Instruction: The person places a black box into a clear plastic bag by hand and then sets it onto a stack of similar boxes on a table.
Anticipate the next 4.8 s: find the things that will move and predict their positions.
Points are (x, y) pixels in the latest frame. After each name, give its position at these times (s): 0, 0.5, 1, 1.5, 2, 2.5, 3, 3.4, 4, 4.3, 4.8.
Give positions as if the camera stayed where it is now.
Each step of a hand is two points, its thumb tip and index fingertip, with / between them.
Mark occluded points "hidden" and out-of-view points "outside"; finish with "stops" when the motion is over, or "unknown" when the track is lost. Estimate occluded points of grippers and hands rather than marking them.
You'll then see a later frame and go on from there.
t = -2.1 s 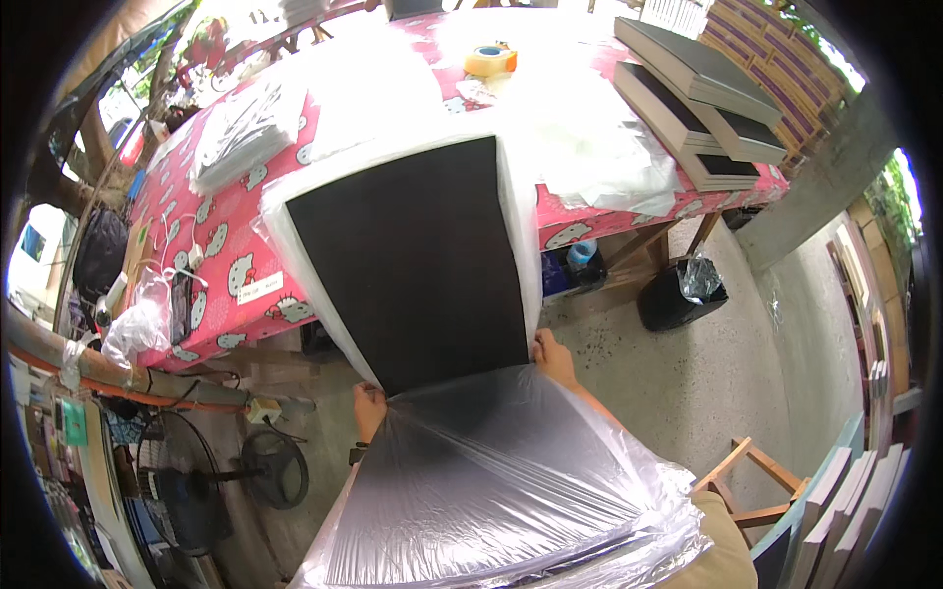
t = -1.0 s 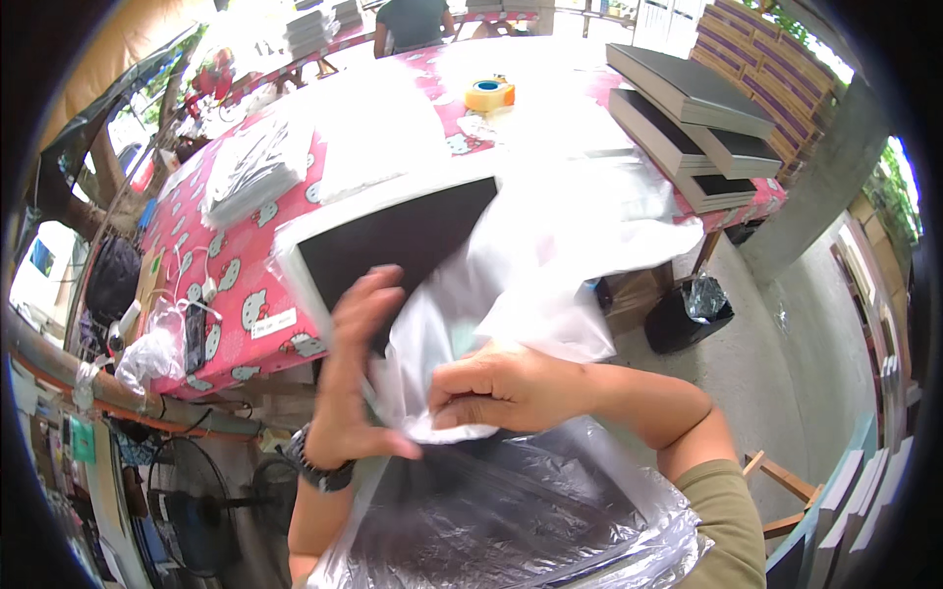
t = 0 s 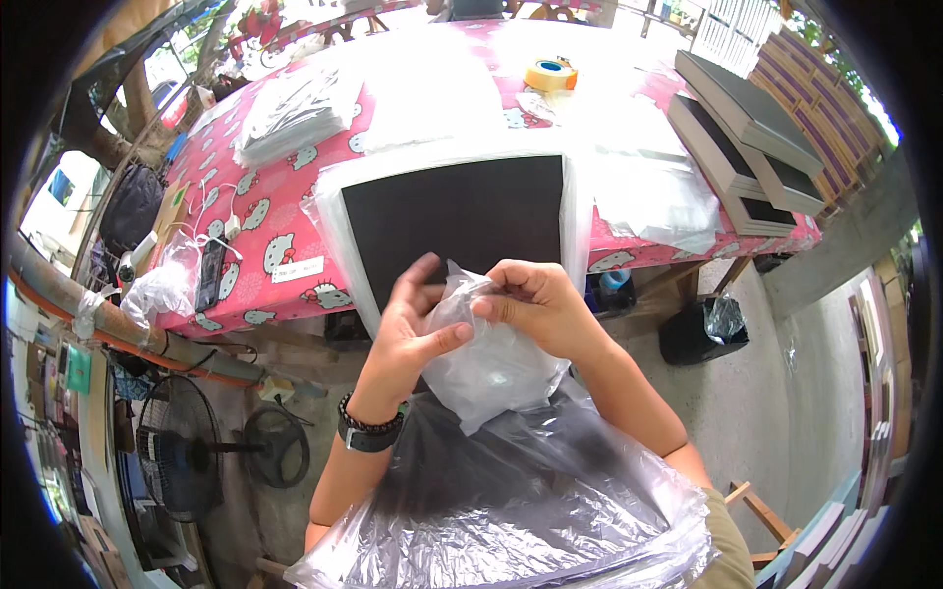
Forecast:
flat black box with white underside: (460, 247) (460, 247) (460, 247) (460, 247) (460, 247) (460, 247) (469, 282) (473, 312) (478, 360) (491, 478) (498, 491)
clear plastic bag: (489, 356) (484, 356) (485, 359) (617, 281) (531, 334) (514, 401) (457, 244) (476, 286) (478, 341) (491, 478) (497, 491)
clear plastic bag: hidden hidden hidden (348, 360) (297, 352) (361, 355) (354, 333) (338, 313) (338, 392) (365, 379) (345, 365)
left hand: (470, 321)/(451, 273) (463, 308)/(470, 303) (415, 302)/(454, 316) (221, 383)/(222, 378) (424, 438)/(438, 396) (299, 436)/(329, 407) (337, 224)/(333, 189) (314, 258)/(317, 229) (374, 394)/(381, 385) (407, 390)/(397, 378) (302, 293)/(306, 272)
right hand: (479, 309)/(477, 305) (480, 305)/(486, 303) (488, 279)/(495, 285) (767, 237)/(762, 242) (475, 385)/(470, 369) (700, 326)/(675, 341) (565, 187)/(556, 156) (617, 244)/(615, 218) (599, 355)/(585, 350) (566, 362)/(569, 354) (574, 504)/(503, 506)

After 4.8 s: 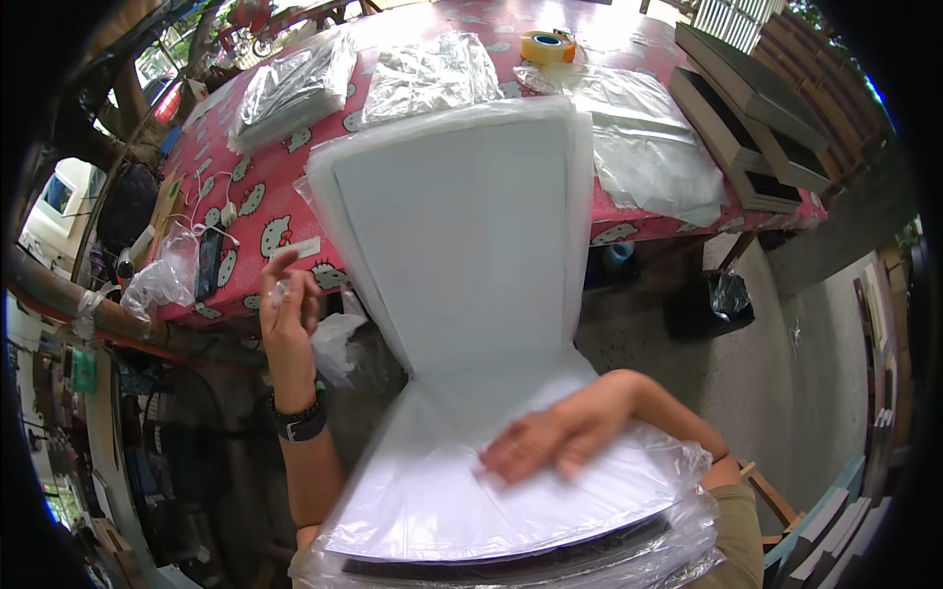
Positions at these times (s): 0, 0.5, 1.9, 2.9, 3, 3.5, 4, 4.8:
clear plastic bag: (342, 346) (395, 300) (437, 335) (439, 324) (438, 328) (442, 332) (413, 348) (465, 344)
left hand: (294, 274)/(299, 254) (405, 242)/(436, 206) (423, 276)/(432, 304) (443, 291)/(448, 292) (435, 288)/(440, 300) (441, 295)/(445, 308) (372, 303)/(358, 327) (445, 315)/(426, 286)
right hand: (579, 484)/(506, 487) (459, 295)/(457, 276) (477, 283)/(484, 286) (469, 297)/(476, 296) (467, 298)/(476, 295) (470, 304)/(477, 302) (656, 229)/(621, 226) (451, 328)/(445, 323)

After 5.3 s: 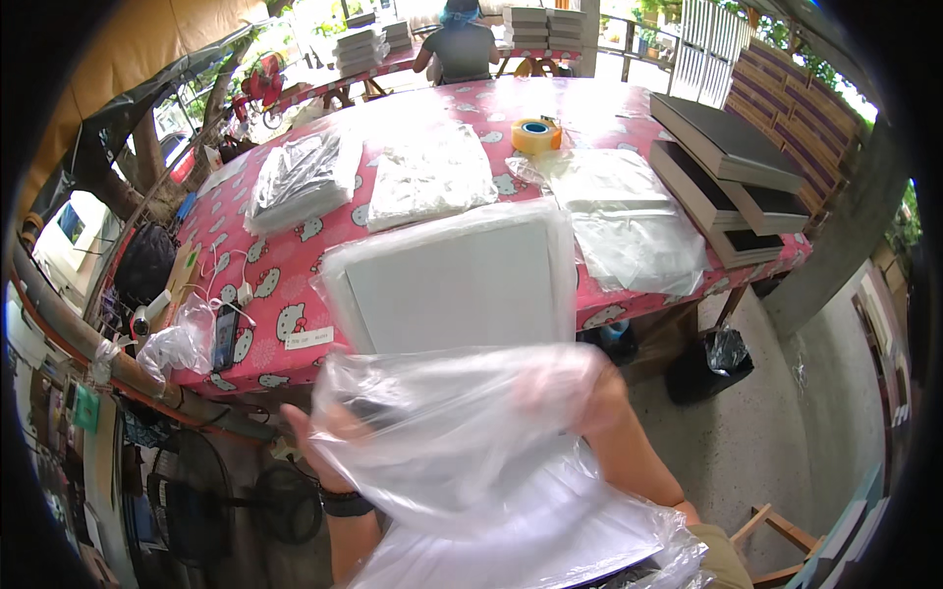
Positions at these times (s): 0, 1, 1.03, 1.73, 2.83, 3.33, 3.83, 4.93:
flat white-faced box: (457, 317) (457, 317) (457, 317) (468, 350) (481, 433) (497, 514) (490, 489) hidden
clear plastic bag: (449, 427) (455, 388) (455, 380) (457, 304) (481, 432) (495, 512) (488, 487) hidden
bunch of bagged flat black boxes: (648, 573) (648, 573) (648, 573) (648, 573) (648, 573) (648, 573) (595, 580) (497, 398)
left hand: (293, 410)/(330, 418) (292, 352)/(330, 337) (291, 351)/(329, 335) (355, 291)/(353, 263) (388, 456)/(401, 450) (380, 464)/(403, 468) (397, 440)/(415, 454) (393, 466)/(362, 437)
right hand: (585, 378)/(558, 390) (569, 337)/(549, 339) (582, 319)/(559, 320) (550, 256)/(545, 220) (577, 414)/(571, 408) (557, 407)/(560, 401) (553, 412)/(554, 403) (573, 442)/(572, 405)

